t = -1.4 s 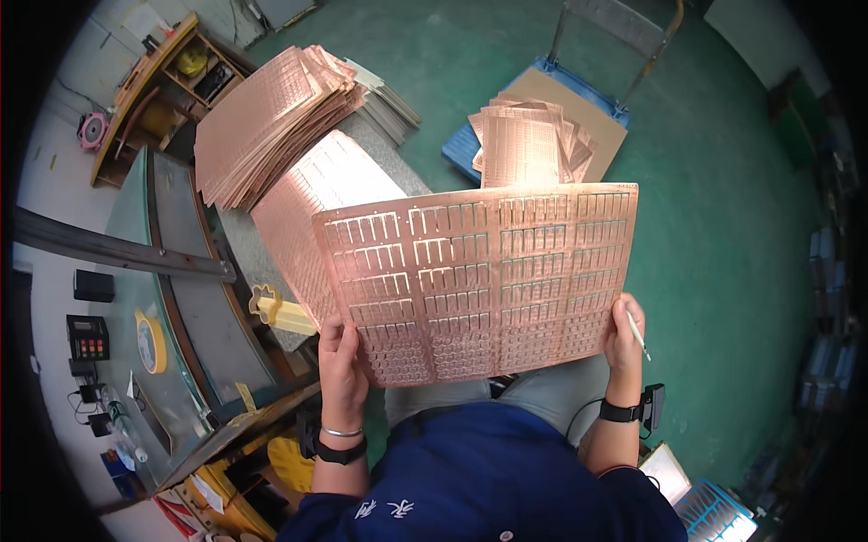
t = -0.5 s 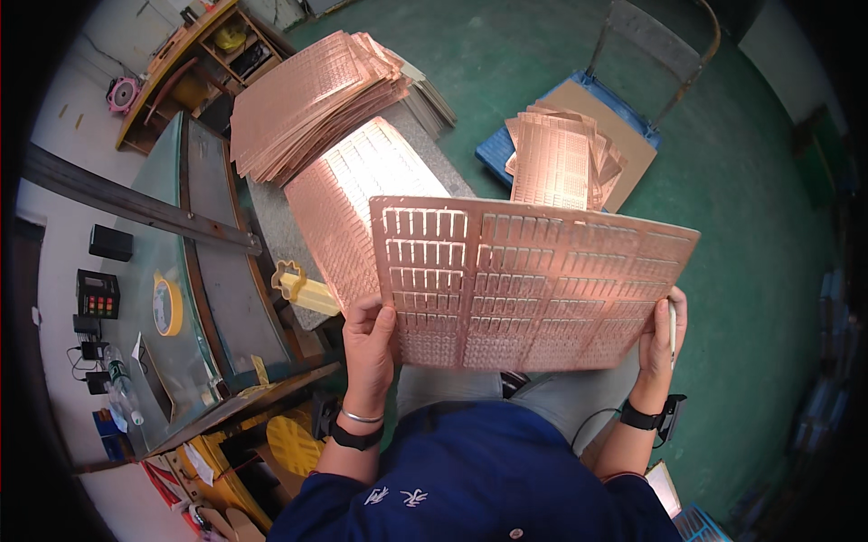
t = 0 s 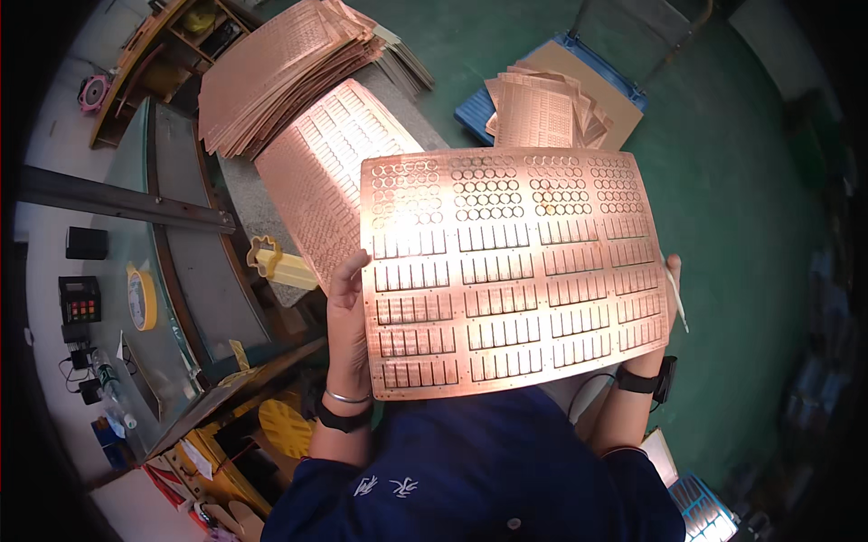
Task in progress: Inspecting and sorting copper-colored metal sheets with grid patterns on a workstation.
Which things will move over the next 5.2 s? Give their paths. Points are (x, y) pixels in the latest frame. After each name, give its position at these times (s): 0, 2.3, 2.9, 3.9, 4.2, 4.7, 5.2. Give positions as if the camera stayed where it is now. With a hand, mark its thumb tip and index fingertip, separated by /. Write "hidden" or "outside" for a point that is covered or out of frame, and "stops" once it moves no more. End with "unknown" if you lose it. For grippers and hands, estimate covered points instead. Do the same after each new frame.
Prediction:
copper sheet with grid cutouts: (522, 268) (557, 121) (543, 109) stops
copper sheet with grid cutouts: (339, 173) (339, 173) (339, 173) (355, 186) (345, 189) (401, 187) (483, 191)
white pen-like tool: (677, 298) (594, 176) (538, 199) (483, 230) (462, 260) (533, 256) (620, 263)
left hand: (376, 285)/(367, 253) (360, 256)/(357, 238) (355, 264)/(357, 254) (309, 280)/(308, 266) (309, 286)/(304, 272) (407, 291)/(422, 279) (306, 286)/(318, 276)
right hand: (662, 261)/(630, 240) (589, 162)/(585, 155) (529, 192)/(524, 203) (468, 222)/(459, 201) (453, 250)/(438, 231) (506, 225)/(489, 214) (604, 234)/(591, 221)

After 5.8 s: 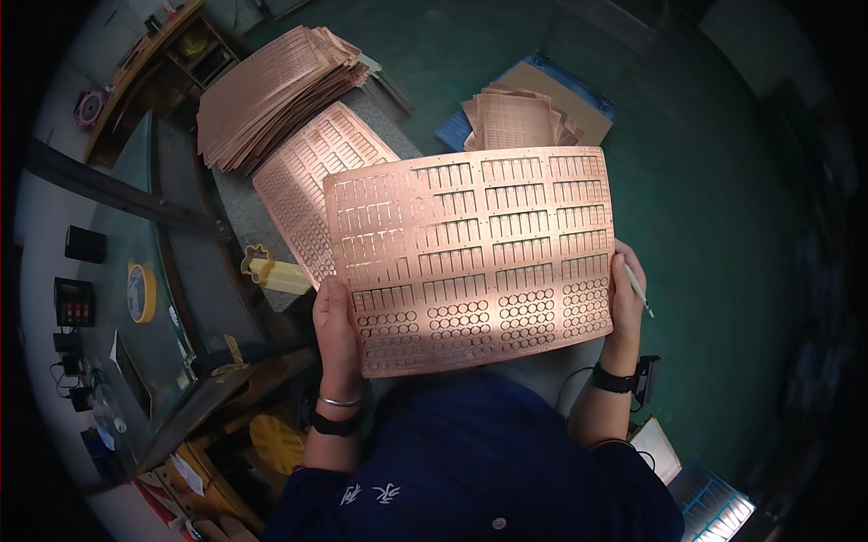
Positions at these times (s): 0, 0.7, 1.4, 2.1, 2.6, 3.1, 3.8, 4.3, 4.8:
copper sheet with grid cutouts: (477, 260) (475, 267) (477, 266) (465, 261) (470, 269) (480, 279) (468, 259) (460, 279) (478, 234)
white pen-like tool: (637, 289) (640, 307) (640, 306) (637, 304) (637, 297) (635, 229) (636, 273) (623, 275) (639, 270)
left hand: (331, 281)/(356, 283) (317, 304)/(340, 295) (324, 299)/(342, 308) (312, 295)/(329, 308) (312, 298)/(332, 302) (352, 316)/(327, 296) (316, 307)/(313, 280) (312, 361)/(325, 333) (344, 434)/(356, 435)
right hand: (621, 254)/(605, 239) (626, 268)/(613, 259) (624, 268)/(614, 268) (616, 269)/(607, 264) (622, 262)/(611, 249) (635, 238)/(615, 210) (617, 261)/(626, 235) (595, 239)/(577, 228) (617, 226)/(598, 210)

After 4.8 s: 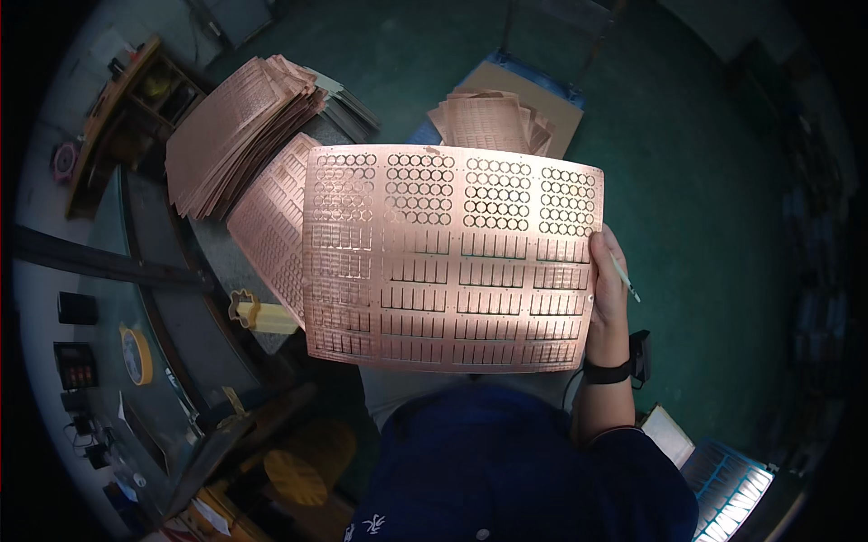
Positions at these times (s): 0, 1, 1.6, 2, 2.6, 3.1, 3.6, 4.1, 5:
copper sheet with grid cutouts: (454, 259) (462, 252) (462, 246) (464, 247) (459, 241) (463, 235) (514, 160) (511, 138) (487, 139)
copper sheet with grid cutouts: (278, 228) (278, 228) (278, 228) (278, 228) (278, 228) (278, 228) (278, 228) (278, 228) (273, 196)
white pen-like tool: (624, 275) (625, 277) (626, 276) (626, 276) (626, 271) (635, 276) (633, 236) (536, 184) (481, 211)
left hand: (356, 458)/(368, 457) (354, 446)/(365, 448) (354, 449)/(365, 452) (355, 452)/(365, 455) (337, 468)/(345, 474) (299, 505)/(303, 512) (360, 503)/(360, 512) (318, 376)/(329, 382) (295, 327)/(296, 320)
right hand: (597, 233)/(576, 218) (599, 234)/(579, 218) (602, 231)/(581, 217) (601, 232)/(580, 217) (603, 225)/(584, 214) (612, 227)/(596, 209) (615, 201)/(601, 190) (553, 171)/(550, 168) (460, 197)/(453, 189)

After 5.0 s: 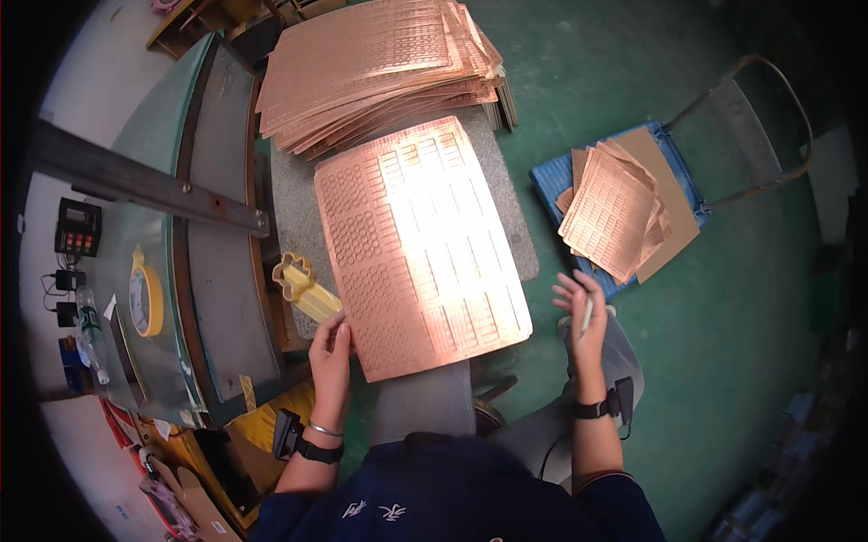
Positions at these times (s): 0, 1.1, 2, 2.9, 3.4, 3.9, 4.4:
copper sheet with grid cutouts: (420, 248) (454, 309) (538, 450) (531, 456) (551, 481) (547, 482) (553, 451)
white pen-like tool: (587, 314) (575, 404) (650, 470) (644, 470) (644, 479) (650, 475) (663, 485)
left hand: (344, 326)/(346, 315) (434, 375)/(438, 345) (373, 396)/(417, 384) (373, 419)/(399, 406) (363, 401)/(388, 392) (360, 425)/(366, 409) (393, 435)/(385, 398)
right hand: (579, 290)/(575, 274) (569, 385)/(564, 352) (655, 434)/(647, 409) (655, 435)/(654, 409) (654, 446)/(652, 417) (662, 441)/(661, 413) (676, 444)/(681, 418)

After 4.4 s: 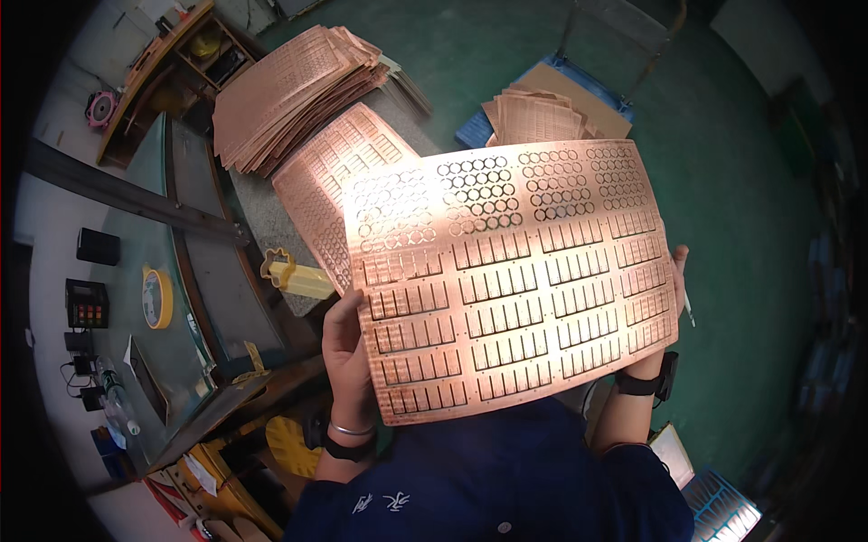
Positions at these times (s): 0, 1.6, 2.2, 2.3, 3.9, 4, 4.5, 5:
copper sheet with grid cutouts: (518, 274) (507, 245) (498, 256) (495, 254) (549, 147) (551, 128) (545, 130) (531, 125)
copper sheet with grid cutouts: (330, 183) (330, 183) (330, 183) (330, 183) (330, 183) (330, 183) (330, 183) (349, 167)
white pen-like tool: (688, 306) (664, 276) (660, 281) (657, 277) (639, 218) (630, 217) (582, 212) (535, 209)
left hand: (375, 327)/(357, 291) (357, 315)/(345, 284) (367, 316)/(359, 292) (366, 314)/(356, 288) (347, 272)/(338, 251) (344, 275)/(338, 257) (339, 277)/(341, 266) (337, 309)/(330, 291)
right hand: (669, 258)/(657, 232) (647, 267)/(661, 247) (644, 251)/(640, 226) (642, 248)/(634, 224) (618, 191)/(609, 181) (599, 163)/(597, 153) (570, 156)/(569, 153) (522, 201)/(517, 193)

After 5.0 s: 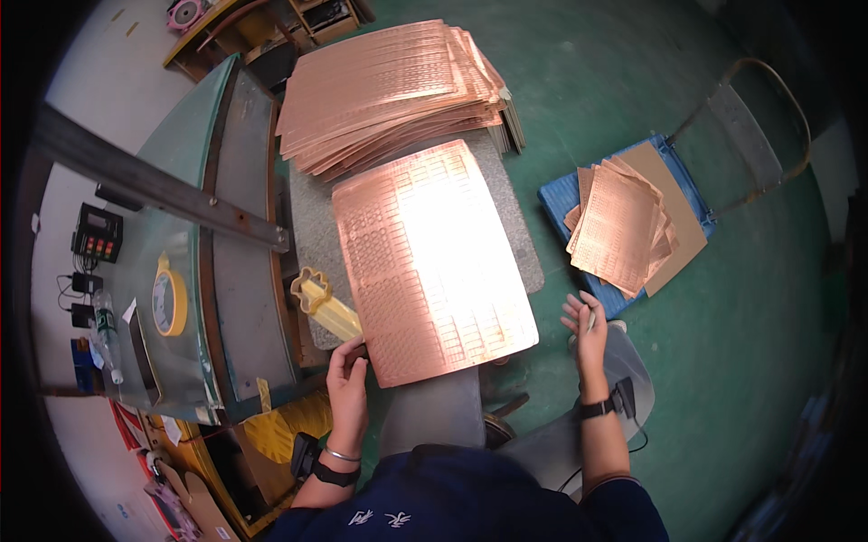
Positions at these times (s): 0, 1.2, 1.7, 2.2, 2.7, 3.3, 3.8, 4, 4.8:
copper sheet with grid cutouts: (431, 263) (470, 293) (536, 367) (536, 427) (548, 432) (540, 427) (534, 425) stops
white pen-like tool: (591, 320) (558, 372) (658, 429) (662, 453) (659, 461) (655, 457) (656, 442) (656, 439) (659, 445)
left hand: (362, 361)/(360, 340) (446, 406)/(458, 394) (391, 386)/(407, 371) (375, 392)/(412, 386) (363, 383)/(393, 379) (363, 390)/(389, 388) (387, 411)/(408, 406) (389, 411)/(412, 405) (382, 409)/(411, 392)
right hand: (583, 307)/(581, 294) (548, 356)/(545, 346) (650, 393)/(640, 378) (663, 420)/(652, 401) (664, 429)/(656, 408) (658, 425)/(655, 406) (657, 414)/(653, 397) stops

